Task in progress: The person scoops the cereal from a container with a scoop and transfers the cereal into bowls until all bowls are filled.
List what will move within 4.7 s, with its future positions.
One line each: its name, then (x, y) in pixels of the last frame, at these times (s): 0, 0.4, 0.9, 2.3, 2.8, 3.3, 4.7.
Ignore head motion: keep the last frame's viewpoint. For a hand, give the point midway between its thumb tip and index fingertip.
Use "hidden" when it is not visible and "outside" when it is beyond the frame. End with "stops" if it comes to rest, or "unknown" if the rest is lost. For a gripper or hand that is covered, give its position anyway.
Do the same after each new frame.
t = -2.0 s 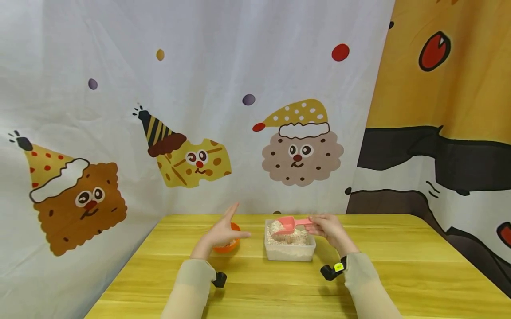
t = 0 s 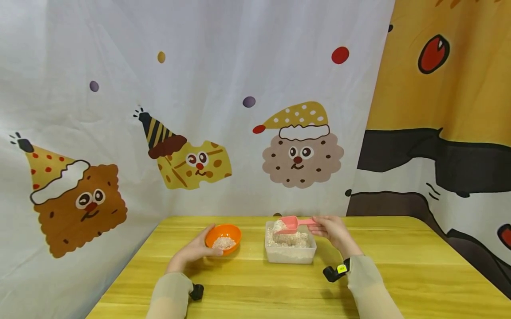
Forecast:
pink plastic scoop: (293, 224) (293, 222) (297, 218) (287, 213) (280, 213) (275, 215) (249, 218)
right hand: (314, 219) (315, 218) (319, 214) (308, 209) (302, 209) (295, 209) (268, 210)

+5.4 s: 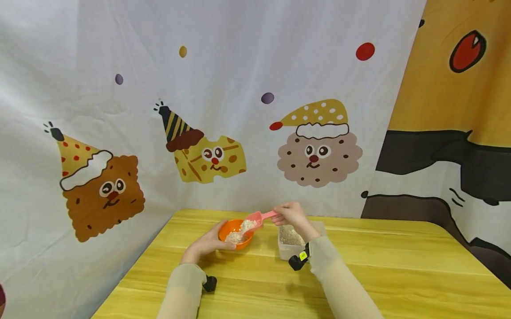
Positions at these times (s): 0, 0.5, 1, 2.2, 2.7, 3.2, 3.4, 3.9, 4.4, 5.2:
pink plastic scoop: (257, 220) (253, 222) (251, 222) (281, 213) (307, 217) (313, 218) (314, 218) (317, 220) (316, 221) (316, 231)
right hand: (275, 210) (268, 211) (262, 211) (301, 205) (330, 209) (338, 211) (339, 212) (341, 213) (340, 215) (338, 221)

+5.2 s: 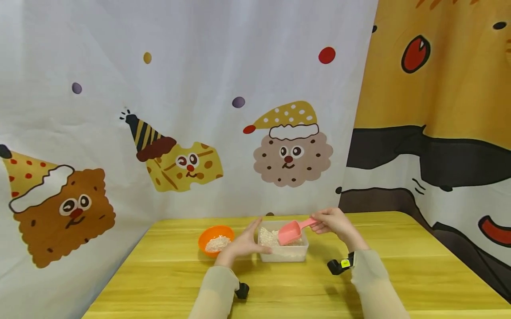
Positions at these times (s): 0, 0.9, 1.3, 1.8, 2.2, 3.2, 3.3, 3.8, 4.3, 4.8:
pink plastic scoop: (294, 230) (298, 226) (295, 230) (288, 234) (284, 234) (287, 231) (288, 230) (289, 228) stops
right hand: (314, 218) (312, 210) (307, 215) (303, 224) (297, 226) (306, 223) (307, 222) (309, 220) stops

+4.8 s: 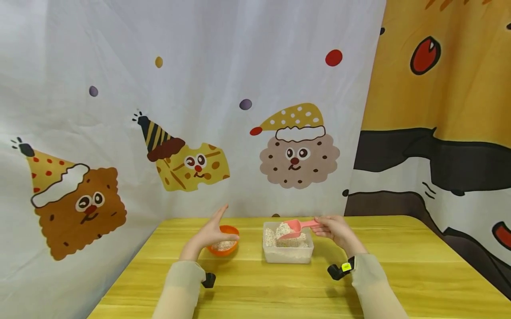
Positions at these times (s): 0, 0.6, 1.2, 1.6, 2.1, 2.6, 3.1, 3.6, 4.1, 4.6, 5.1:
pink plastic scoop: (296, 228) (297, 227) (297, 227) (300, 221) (299, 216) (297, 212) (288, 212) (274, 209) (263, 210) (251, 213) (242, 216)
left hand: (234, 220) (220, 234) (219, 239) stops
right hand: (316, 221) (316, 221) (316, 221) (320, 215) (320, 210) (318, 207) (309, 205) (293, 202) (282, 201) (269, 204) (260, 206)

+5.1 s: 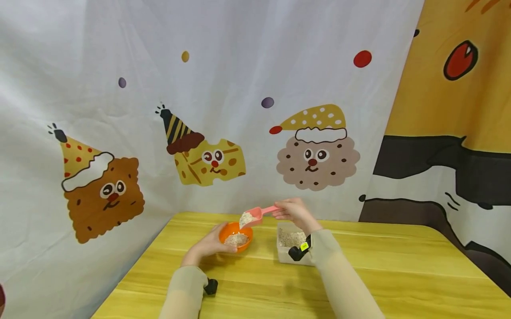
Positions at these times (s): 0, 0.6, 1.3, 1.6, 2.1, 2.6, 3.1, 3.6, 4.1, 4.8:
pink plastic scoop: (257, 214) (250, 220) (241, 224) (242, 223) (250, 220) (273, 216) (301, 218) (311, 227) (313, 226) (314, 229)
left hand: (233, 236) (234, 236) (234, 235) (234, 235) (233, 236) (234, 236) (234, 236) (234, 236) (250, 227) (288, 233)
right hand: (275, 206) (266, 210) (253, 212) (251, 211) (260, 208) (289, 204) (320, 209) (332, 216) (335, 216) (335, 220)

